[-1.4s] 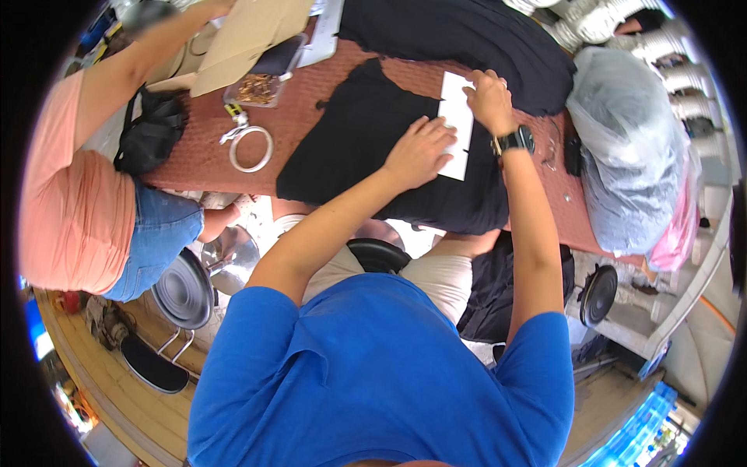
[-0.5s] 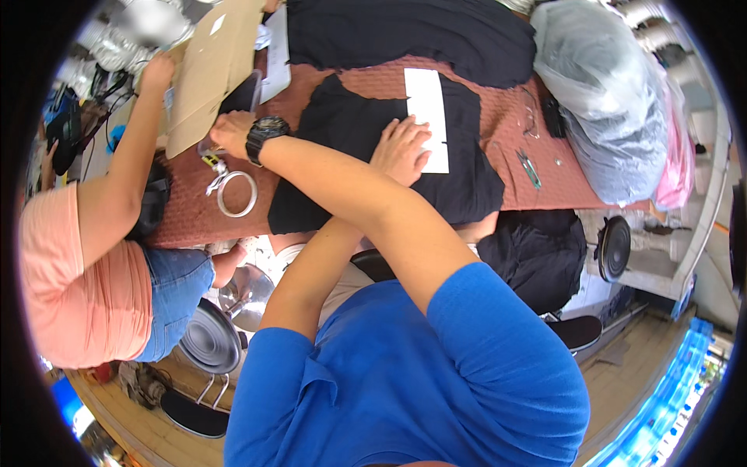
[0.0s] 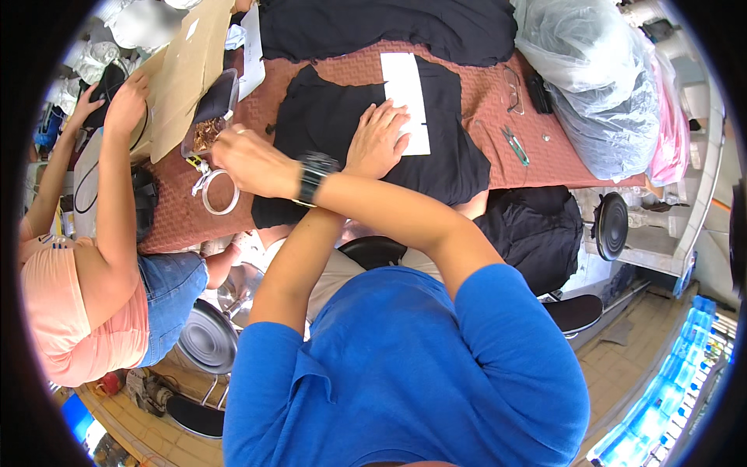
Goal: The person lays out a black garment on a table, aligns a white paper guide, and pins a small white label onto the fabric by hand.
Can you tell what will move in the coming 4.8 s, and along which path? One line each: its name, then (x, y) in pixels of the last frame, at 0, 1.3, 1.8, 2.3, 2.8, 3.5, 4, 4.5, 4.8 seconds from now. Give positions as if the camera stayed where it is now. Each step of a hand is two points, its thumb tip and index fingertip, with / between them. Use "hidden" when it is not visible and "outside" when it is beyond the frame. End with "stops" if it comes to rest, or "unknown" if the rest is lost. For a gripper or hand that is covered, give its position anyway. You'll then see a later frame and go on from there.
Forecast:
right hand: (228, 162)/(222, 155) (432, 117)/(429, 113) (430, 120)/(428, 116) (434, 120)/(432, 114) (429, 122)/(426, 117) (429, 116)/(425, 114) (429, 117)/(432, 115) stops

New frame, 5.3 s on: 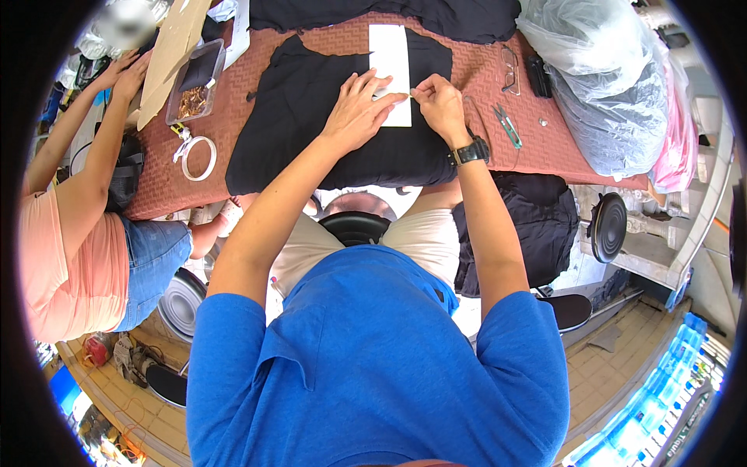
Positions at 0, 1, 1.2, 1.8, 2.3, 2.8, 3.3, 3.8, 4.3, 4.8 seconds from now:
right hand: (415, 91)/(421, 89) (415, 94)/(422, 93) (416, 91)/(422, 91) (419, 84)/(426, 80) (423, 96)/(418, 92) (432, 101)/(425, 94) (429, 101)/(422, 93) (445, 93)/(442, 83) (381, 86)/(376, 78) (218, 79)/(225, 71)

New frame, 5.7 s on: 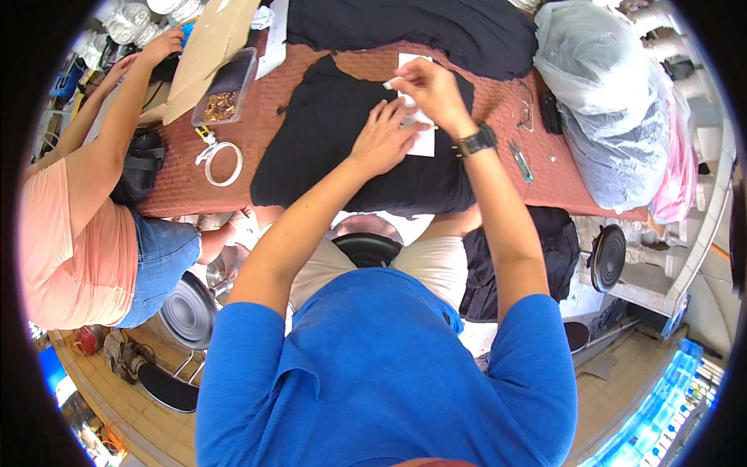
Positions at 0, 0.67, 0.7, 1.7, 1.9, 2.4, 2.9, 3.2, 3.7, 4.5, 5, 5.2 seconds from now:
white paper guide: (417, 114) (417, 114) (417, 114) (417, 114) (417, 114) (417, 114) (417, 114) (417, 114) (416, 102) (494, 40) (514, 52) (514, 52)
small white tape piece: (389, 84) hidden hidden hidden hidden (434, 124) hidden hidden hidden hidden (431, 126) (431, 126)
left hand: (415, 139)/(426, 126) (411, 136)/(424, 125) (411, 136)/(424, 125) (411, 136)/(423, 125) (411, 136)/(423, 126) (410, 135)/(422, 126) (410, 135)/(422, 124) (410, 135)/(418, 117) (412, 112)/(386, 97) (480, 36)/(469, 30) (433, 73)/(443, 72) (411, 126)/(428, 123)
right hand: (393, 83)/(398, 80) (434, 120)/(432, 107) (434, 120)/(431, 107) (436, 118)/(425, 101) (437, 115)/(430, 97) (447, 134)/(447, 119) (444, 137)/(442, 122) (434, 143)/(431, 126) (431, 147)/(430, 126) (427, 150)/(428, 127) (417, 160)/(422, 140) (415, 162)/(422, 142)

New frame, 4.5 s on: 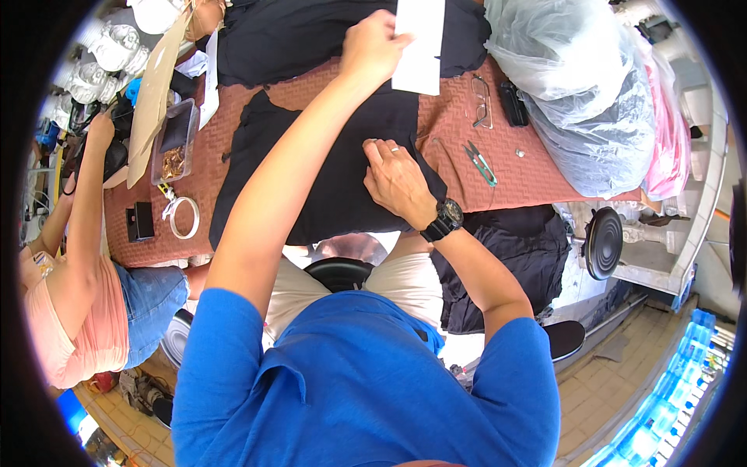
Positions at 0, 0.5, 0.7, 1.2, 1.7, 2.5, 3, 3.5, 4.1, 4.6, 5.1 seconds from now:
white paper guide: (419, 37) (443, 46) stops
left hand: (410, 35)/(398, 30) (365, 89)/(376, 84) (353, 149)/(370, 143) (350, 147)/(372, 140) (357, 160)/(371, 144) (351, 152)/(370, 137) (374, 169)/(377, 149) (376, 170)/(378, 147) (374, 168)/(377, 142) (362, 155)/(369, 131) (362, 152)/(366, 129)
right hand: (372, 171)/(369, 148) (365, 183)/(365, 162) (363, 186)/(366, 164) (367, 193)/(374, 167) (367, 180)/(372, 158) (389, 186)/(390, 167) (388, 190)/(389, 179) (390, 182)/(391, 174) (388, 188)/(388, 179) (387, 187)/(388, 179) (453, 130)/(455, 124)

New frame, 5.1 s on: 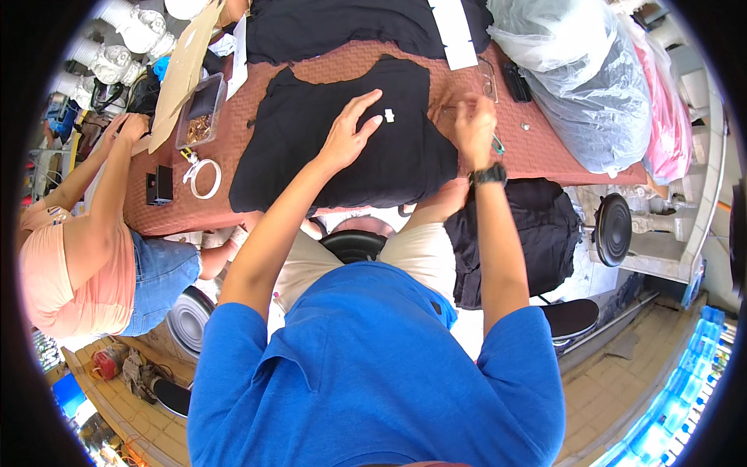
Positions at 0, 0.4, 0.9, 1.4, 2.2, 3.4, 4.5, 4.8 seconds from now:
black garment: (327, 135) (327, 135) (327, 135) (327, 135) (349, 145) (336, 131) (354, 144) (354, 144)
small gold metal tag: (390, 116) (390, 116) (390, 116) (390, 116) (391, 115) hidden (372, 123) (372, 123)
small white tape piece: (389, 116) (389, 116) (389, 116) (389, 116) (390, 115) (375, 37) (372, 123) (372, 123)
needle with black thread: hidden hidden hidden hidden (429, 107) hidden (407, 97) (407, 99)
left hand: (380, 117)/(384, 98) (429, 428)/outside (442, 461)/outside (357, 96)/(352, 78) (367, 91)/(361, 81) (352, 17)/(367, 13) (175, 190)/(165, 191) (181, 178)/(173, 179)
right hand: (462, 105)/(464, 99) (467, 92)/(472, 75) (469, 90)/(472, 72) (469, 80)/(469, 63) (430, 108)/(431, 108) outside (405, 99)/(408, 99) (406, 101)/(410, 101)

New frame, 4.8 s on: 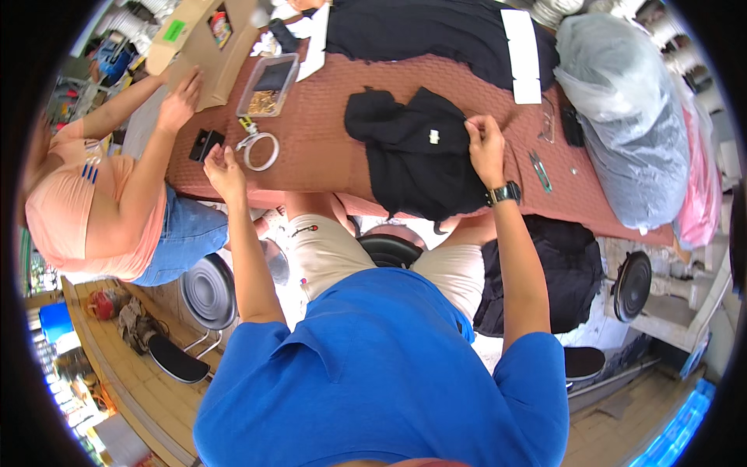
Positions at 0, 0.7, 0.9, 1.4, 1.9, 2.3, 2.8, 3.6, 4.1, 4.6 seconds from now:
black garment: (414, 154) (435, 151) (435, 149) (438, 164) (435, 155) (436, 149) (435, 150) (441, 153) stops
small gold metal tag: (434, 137) (454, 115) (448, 103) (452, 101) (456, 98) (459, 96) (451, 102) (451, 109) (448, 111) (449, 116)
small white tape piece: (434, 137) (453, 115) (448, 102) (435, 128) (435, 95) (459, 96) (451, 100) (450, 109) (445, 112) (448, 116)
needle with black thread: (470, 121) (473, 123) (474, 123) (476, 124) (487, 127) hidden hidden hidden hidden hidden
left hand: (232, 146)/(223, 145) (434, 104)/(432, 102) (437, 111)/(438, 101) (427, 126)/(428, 106) (420, 117)/(439, 85) (436, 104)/(461, 72) (420, 118)/(451, 65) (449, 110)/(443, 73) (449, 114)/(443, 75) (450, 120)/(445, 79)
right hand: (469, 123)/(473, 124) (505, 90)/(507, 92) (496, 82)/(499, 85) (487, 122)/(487, 122) (486, 130)/(488, 128) (472, 104)/(469, 94) (452, 131)/(437, 119) (463, 131)/(452, 111) (460, 130)/(453, 114) (462, 131)/(455, 116)

